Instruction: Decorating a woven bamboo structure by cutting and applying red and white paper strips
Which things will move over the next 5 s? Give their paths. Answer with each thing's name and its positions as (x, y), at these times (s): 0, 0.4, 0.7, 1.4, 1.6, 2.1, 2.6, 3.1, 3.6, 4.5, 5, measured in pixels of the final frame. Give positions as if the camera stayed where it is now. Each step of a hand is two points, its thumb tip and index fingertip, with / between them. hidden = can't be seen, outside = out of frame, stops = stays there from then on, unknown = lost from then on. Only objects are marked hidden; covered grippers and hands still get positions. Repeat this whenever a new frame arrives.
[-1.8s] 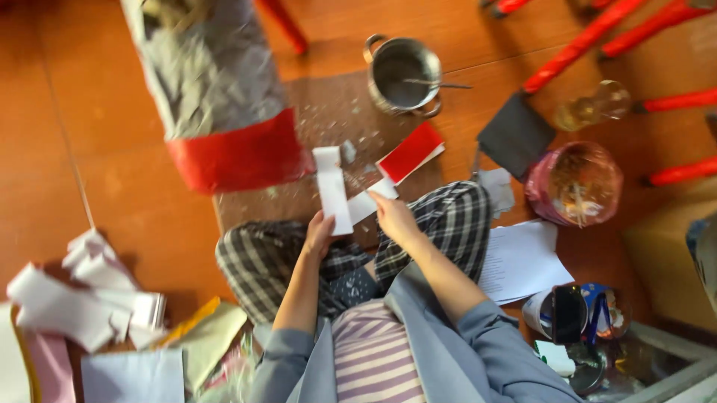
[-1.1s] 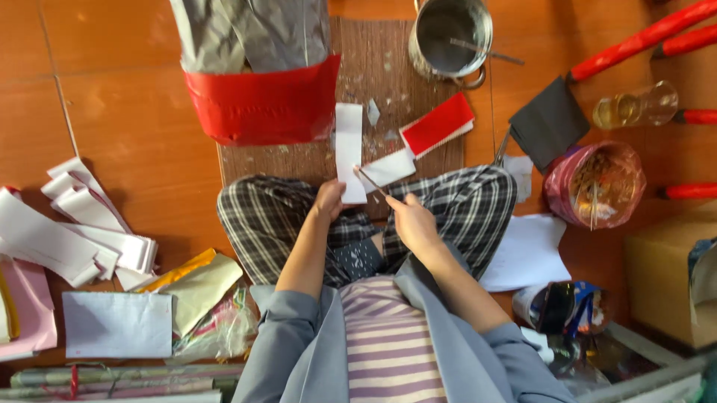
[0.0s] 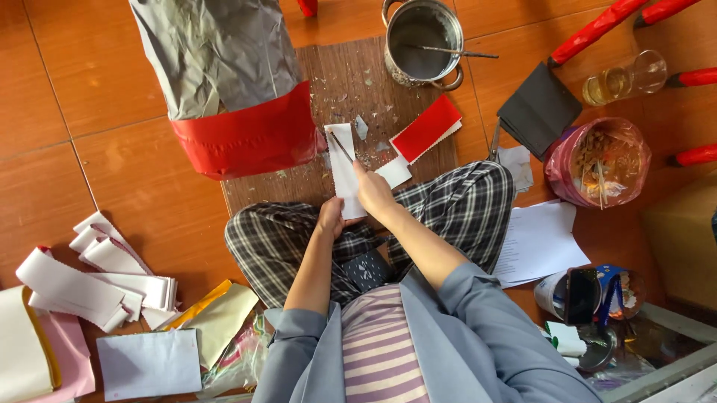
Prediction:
red and white paper strip: (345, 171) (344, 170) (346, 169) (363, 149) (386, 142) (271, 106) (256, 86) (258, 89) (256, 92) (262, 91) (262, 91)
thin glue stick: (344, 150) (362, 146) (344, 147) (467, 84) (490, 51) stops
left hand: (345, 197)/(341, 194) (344, 195)/(338, 193) (347, 205)/(334, 190) (376, 181)/(371, 179) (387, 162)/(387, 155) (172, 135)/(154, 128) (168, 113)/(151, 77) (184, 105)/(180, 77) (184, 122)/(178, 81) (169, 142)/(168, 125) (362, 206)/(350, 185)
right hand: (365, 186)/(356, 162) (378, 181)/(368, 162) (362, 182)/(351, 162) (467, 91)/(444, 88) (424, 138)/(413, 110) (358, 70)/(353, 82) (335, 69)/(326, 98) (313, 80)/(313, 93) (324, 86)/(329, 41) (345, 105)/(351, 57) (391, 182)/(383, 174)

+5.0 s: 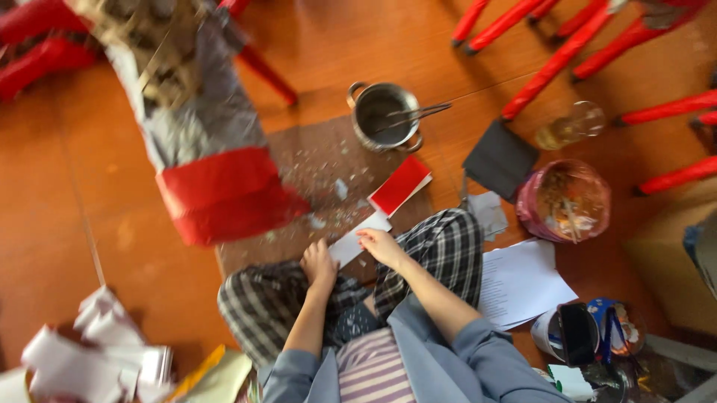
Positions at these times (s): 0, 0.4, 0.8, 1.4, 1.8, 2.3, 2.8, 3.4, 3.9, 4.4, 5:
red and white paper strip: (356, 241) (351, 240) (325, 223) (332, 221) (337, 219) (336, 219) (332, 219) (330, 218) (331, 218) (327, 209) (256, 187)
thin glue stick: (414, 118) (416, 115) (409, 130) (372, 151) (337, 208) (352, 256) (349, 239) (341, 206) (340, 189) (402, 139) (402, 139)
left hand: (339, 263)/(325, 244) (340, 255)/(332, 249) (327, 245)/(323, 237) (335, 244)/(330, 233) (338, 246)/(333, 235) (334, 248)/(335, 246) (332, 245)/(331, 245) (330, 264)/(322, 243) (335, 261)/(335, 253) (325, 250)/(328, 241) (188, 224)/(190, 225)
right hand: (361, 239)/(353, 232) (415, 132)/(407, 115) (418, 139)/(415, 136) (382, 170)/(373, 172) (364, 227)/(352, 215) (381, 275)/(368, 264) (377, 262)/(366, 246) (361, 231)/(350, 216) (356, 214)/(349, 201) (405, 166)/(389, 166) (309, 172)/(298, 171)

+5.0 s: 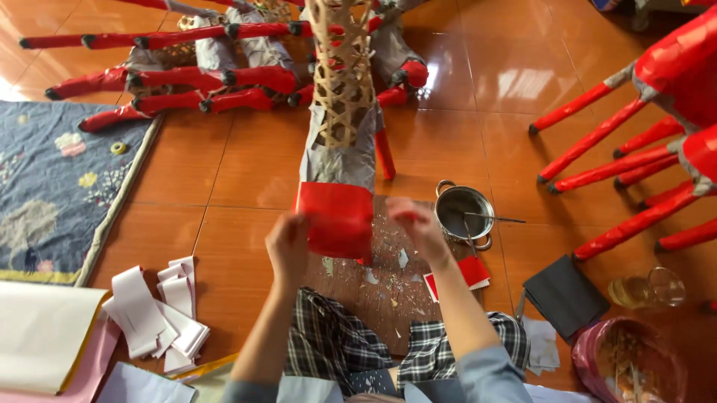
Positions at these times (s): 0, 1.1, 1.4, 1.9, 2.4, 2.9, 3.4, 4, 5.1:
red and white paper strip: (353, 218) (336, 184) (335, 180) (322, 173) stops
long white strip with serrated edges: (137, 308) (137, 308) (137, 308) (137, 308) (137, 308) (137, 308) (149, 296) (162, 281) (162, 281)
left hand: (304, 220)/(305, 221) (297, 183)/(306, 169) (298, 181)/(306, 170) (276, 196)/(283, 188) (171, 353)/(169, 348) (149, 345)/(125, 346) (159, 326)/(165, 320) (123, 302)/(106, 300) (146, 314)/(139, 310)
right hand: (398, 221)/(390, 216) (368, 178)/(366, 170) (367, 181)/(349, 185) (382, 204)/(376, 211) (398, 293)/(396, 294) (398, 306)/(396, 307) (396, 307)/(396, 309) stops

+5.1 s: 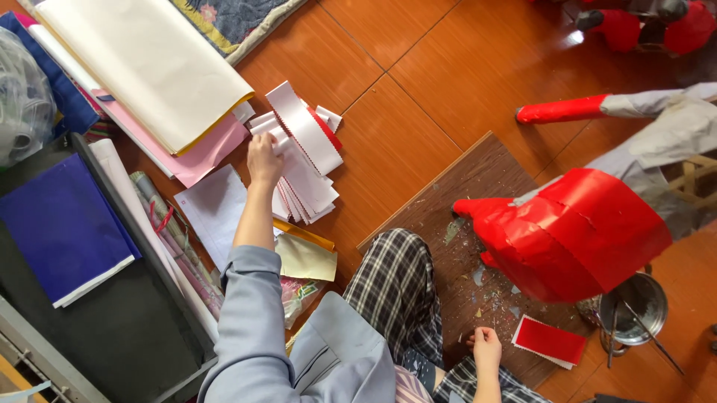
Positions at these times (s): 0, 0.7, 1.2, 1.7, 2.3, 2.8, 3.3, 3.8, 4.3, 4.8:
folded bundle of white-backed paper strips: (286, 151) (335, 217) outside outside outside outside outside outside outside outside
left hand: (277, 154)/(275, 146) (343, 230)/(334, 208) (522, 385)/(534, 349) (543, 399)/(546, 376) outside/(622, 397) outside/(596, 386) (561, 392)/(565, 379) outside/(581, 389) outside outside/(569, 398)
right hand: (478, 329)/(474, 330) (463, 323)/(460, 321) outside/(555, 401) outside outside/(550, 400) outside outside outside outside outside

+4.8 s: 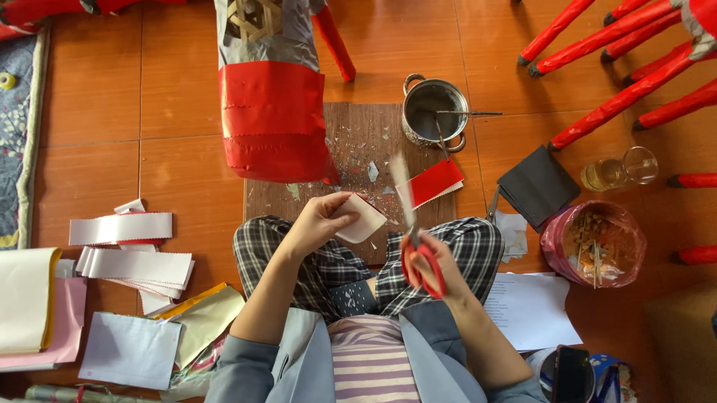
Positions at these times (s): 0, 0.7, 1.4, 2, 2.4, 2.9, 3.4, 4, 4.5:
thin glue stick: (441, 137) (441, 137) (441, 137) (441, 137) (441, 137) (441, 137) (442, 121) (406, 136) (382, 178)
red-handled scissors: (413, 237) (360, 278) (405, 250) (424, 176) (475, 176) (478, 191) stops
folded bundle of white-backed paper strips: (360, 218) (354, 225) (363, 219) (326, 231) (338, 219) (376, 199) (380, 206) (376, 205) (381, 202)
left hand: (362, 221)/(367, 201) (360, 213)/(361, 208) (351, 227)/(356, 225) (333, 215)/(331, 202) (346, 203)/(351, 210) (372, 214)/(370, 209) (364, 226)/(358, 215) (349, 215)/(346, 215) (347, 212)/(345, 213)
right hand: (404, 259)/(396, 250) (358, 289)/(354, 272) (423, 256)/(383, 261) (425, 192)/(433, 188) (466, 196)/(474, 194) (386, 159)/(387, 148) (444, 154)/(442, 142) (407, 158)/(394, 160) (390, 192)/(386, 180)

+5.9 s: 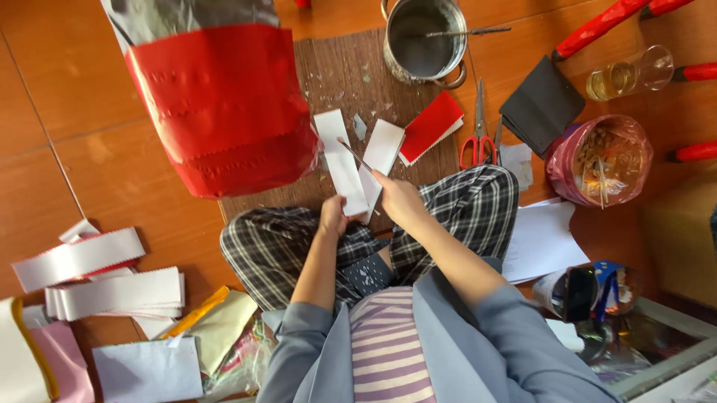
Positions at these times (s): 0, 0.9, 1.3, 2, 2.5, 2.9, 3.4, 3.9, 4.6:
thin glue stick: (357, 158) (365, 132) (370, 130) (461, 64) (461, 64) (461, 64) (461, 64) (461, 64) (437, 49)
red paper strip with white edge: (341, 162) (344, 161) (347, 163) (369, 132) (187, 7) (208, 6) (208, 15) (200, 19) (183, 17)
left hand: (349, 196)/(346, 193) (356, 205)/(355, 205) (357, 205)/(356, 204) (375, 165)/(374, 155) (21, 46)/(26, 39) outside/(124, 23) outside (89, 31)/outside (220, 189)/(211, 187)
right hand: (387, 196)/(372, 174) (384, 166)/(374, 158) (391, 163)/(381, 142) (381, 156)/(379, 126) outside outside outside outside (428, 59)/(426, 48)

